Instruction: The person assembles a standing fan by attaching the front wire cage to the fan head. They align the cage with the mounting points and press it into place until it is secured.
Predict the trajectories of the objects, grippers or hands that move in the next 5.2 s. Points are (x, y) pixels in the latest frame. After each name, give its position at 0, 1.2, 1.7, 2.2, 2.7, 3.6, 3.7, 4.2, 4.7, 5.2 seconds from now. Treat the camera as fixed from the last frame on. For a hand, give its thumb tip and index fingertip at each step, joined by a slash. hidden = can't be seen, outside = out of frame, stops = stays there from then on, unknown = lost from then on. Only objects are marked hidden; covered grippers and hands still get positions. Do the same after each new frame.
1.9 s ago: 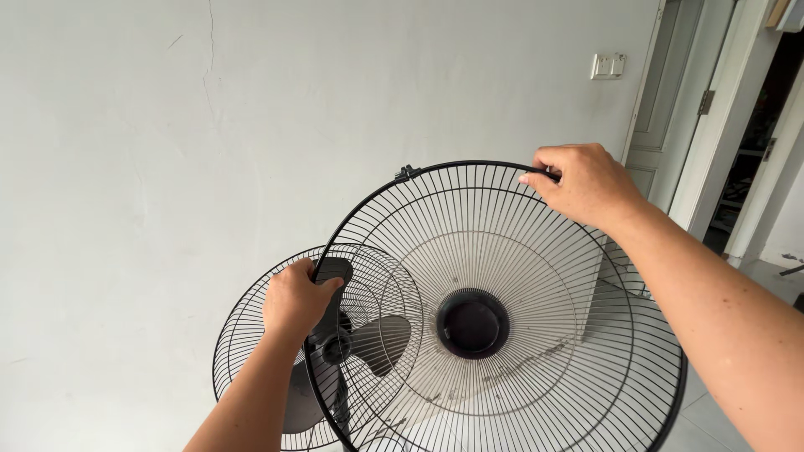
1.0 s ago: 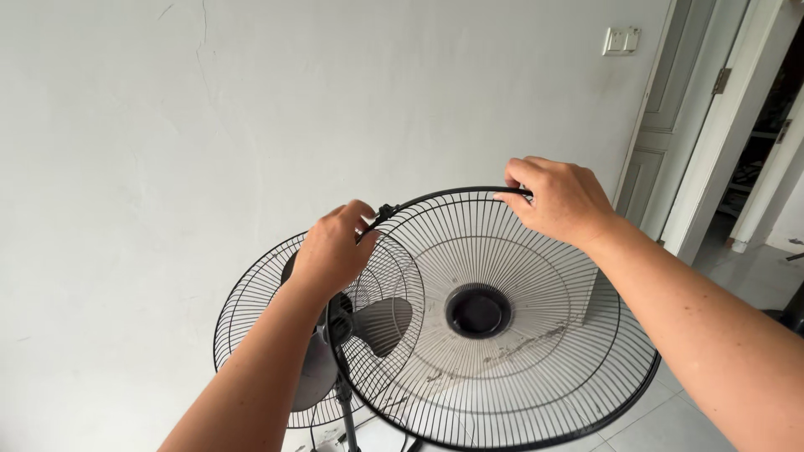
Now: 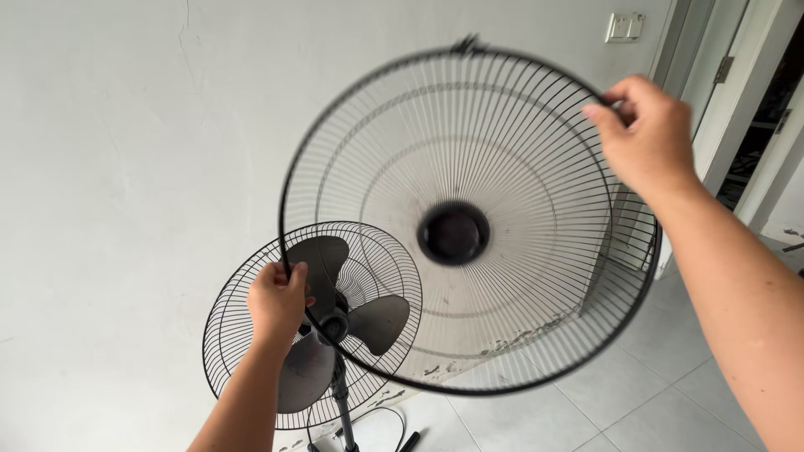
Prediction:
black round front wire fan cage: (462, 226) (431, 157) (431, 147) (429, 151) (417, 142) (403, 135) (400, 140) (416, 198) (395, 247) (394, 257)
left hand: (303, 265)/(301, 274) (311, 260)/(287, 258) (324, 273)/(330, 287) (329, 282)/(339, 291) (347, 295)/(340, 295) (227, 214)/(234, 223) (220, 203)/(223, 219) (237, 173)/(225, 197) (275, 142)/(271, 154) (304, 150)/(305, 161)
right hand: (588, 110)/(605, 103) (615, 122)/(624, 134) (641, 81)/(657, 97) (639, 94)/(653, 113) (632, 121)/(640, 142) (544, 209)/(538, 217) (538, 216)/(531, 226) (518, 268)/(510, 277) (506, 299)/(495, 304) (514, 301)/(513, 304)

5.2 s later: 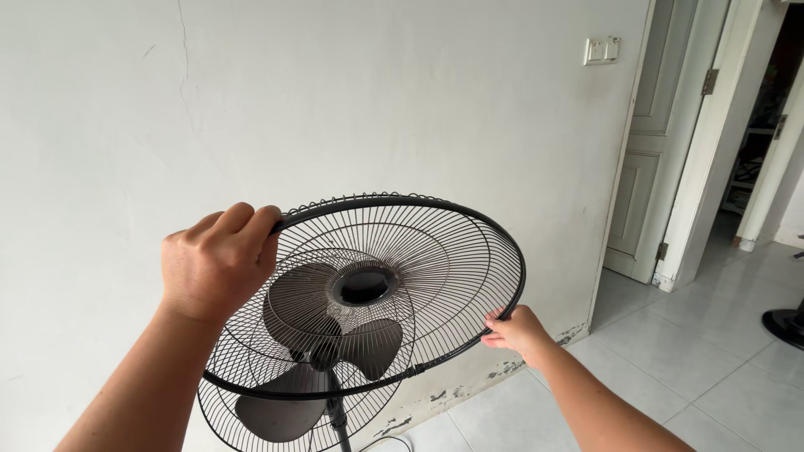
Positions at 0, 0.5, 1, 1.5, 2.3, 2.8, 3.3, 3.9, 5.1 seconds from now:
black round front wire fan cage: (364, 291) (375, 280) (379, 247) (366, 244) (379, 248) (381, 269) (378, 278) (342, 362) (317, 368)
left hand: (266, 216)/(267, 225) (286, 207)/(289, 223) (238, 176)/(228, 199) (210, 174)/(201, 201) (234, 177)/(223, 199) (249, 199)/(240, 213) (269, 192)/(255, 198) (308, 251)/(289, 260) (276, 258)/(260, 251)
right hand: (489, 321)/(489, 323) (496, 312)/(494, 317) (496, 308)/(491, 319) (492, 294)/(501, 293) (508, 301)/(517, 291) (520, 295)/(519, 295) (515, 311)/(508, 319) (469, 310)/(469, 314) (402, 239)/(407, 214)

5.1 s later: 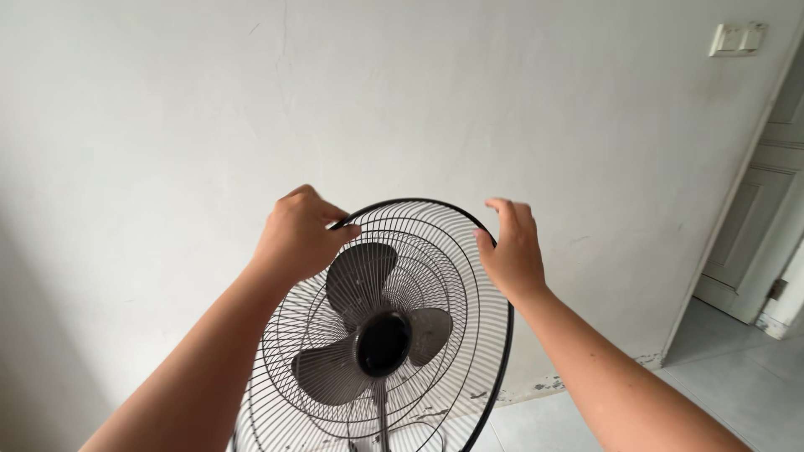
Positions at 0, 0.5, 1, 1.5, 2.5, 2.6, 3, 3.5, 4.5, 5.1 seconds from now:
black round front wire fan cage: (379, 339) (412, 354) (428, 366) (468, 389) (367, 359) (366, 356) (370, 334) (366, 323) (370, 312) (374, 301)
left hand: (358, 230)/(344, 221) (372, 247)/(376, 224) (383, 238)/(386, 214) (383, 229)/(368, 239) (311, 259)/(303, 273) (312, 255)/(304, 268) (327, 262)/(327, 260) (330, 266)/(332, 261) (284, 275)/(285, 271) (293, 269)/(294, 267)
right hand: (479, 230)/(489, 205) (356, 302)/(361, 297) (359, 314)/(367, 295) (444, 265)/(430, 269) (385, 253)/(404, 264) (390, 248)/(410, 260) (397, 252)/(400, 258) (395, 255)/(399, 261) (429, 239)/(428, 243) (426, 234)/(425, 239)

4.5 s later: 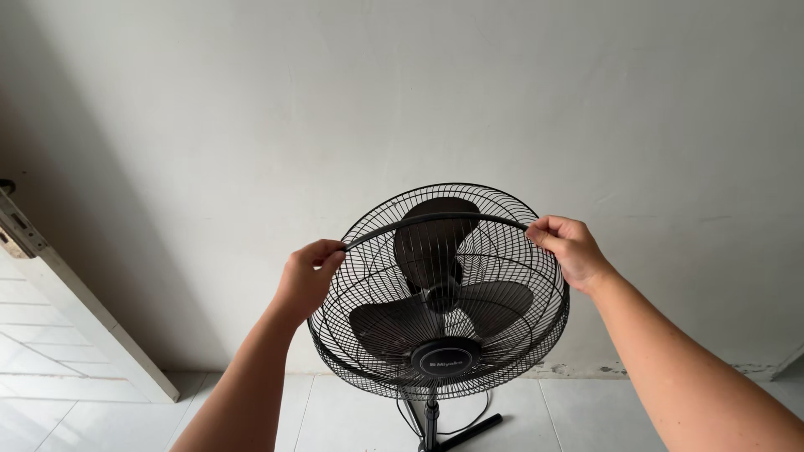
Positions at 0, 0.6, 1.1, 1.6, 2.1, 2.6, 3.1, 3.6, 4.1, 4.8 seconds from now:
black round front wire fan cage: (440, 314) (445, 296) (443, 304) (443, 300) (440, 299) (441, 300) (445, 297) (443, 296) (438, 287) (442, 280)
left hand: (343, 253)/(345, 246) (355, 243)/(356, 239) (351, 244)/(350, 240) (348, 240)/(348, 236) (346, 235)/(337, 219) (344, 233)/(345, 225) (340, 233)/(342, 227) (317, 262)/(308, 256) (304, 303)/(308, 302) (402, 379)/(425, 371)
right hand: (528, 231)/(526, 235) (523, 221)/(520, 227) (514, 213)/(512, 221) (512, 209)/(509, 217) (498, 204)/(489, 198) (486, 201)/(480, 193) (451, 190)/(447, 191) (451, 192)/(446, 195) (450, 185)/(444, 183) (452, 180)/(446, 181)

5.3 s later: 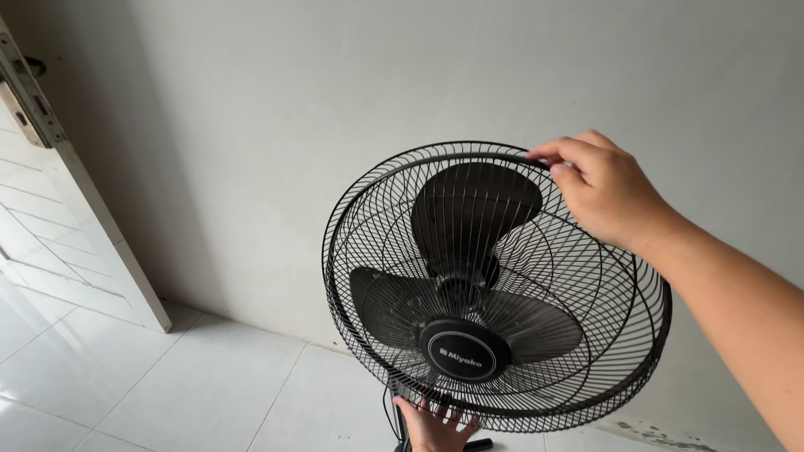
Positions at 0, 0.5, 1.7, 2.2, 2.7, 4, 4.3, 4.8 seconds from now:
black round front wire fan cage: (490, 301) (478, 288) (472, 300) (476, 304) (478, 299) (481, 312) (469, 320) (462, 317)
left hand: (392, 400)/(428, 398) (384, 395)/(424, 386) (393, 405)/(428, 399) (393, 400)/(421, 392) (380, 372)/(392, 361) (353, 387)/(372, 377) (350, 395)/(364, 386) (340, 401)/(344, 393)
right hand: (555, 166)/(535, 158) (531, 150)/(522, 145) (540, 164)/(538, 173) (558, 173)/(549, 182) (577, 168)/(568, 185) (575, 173)/(569, 189) (549, 183)/(550, 194) (546, 175)/(540, 184)

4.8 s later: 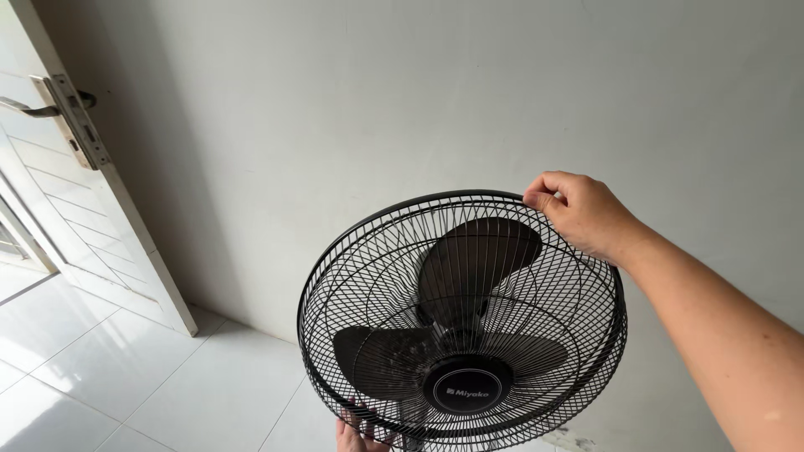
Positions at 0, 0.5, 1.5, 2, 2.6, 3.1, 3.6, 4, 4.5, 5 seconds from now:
black round front wire fan cage: (462, 329) (454, 320) (435, 315) (440, 315) (444, 318) (442, 330) (451, 340) (453, 342) (457, 335) (457, 333)
left hand: (350, 407)/(354, 400) (356, 403)/(371, 400) (392, 411)/(404, 394) (392, 398)/(407, 385) (387, 414)/(401, 408) (298, 372)/(312, 355) (290, 316)/(305, 313) (300, 312)/(317, 310) (309, 287)/(321, 287) (321, 262)/(332, 268)
right hand: (530, 197)/(527, 205) (514, 188)/(510, 198) (494, 198)/(499, 205) (503, 201)/(513, 213) (512, 197)/(515, 206) (503, 203)/(507, 210) (514, 214)/(519, 221) (518, 223)/(516, 230) (521, 224)/(519, 235) (522, 228)/(518, 239)

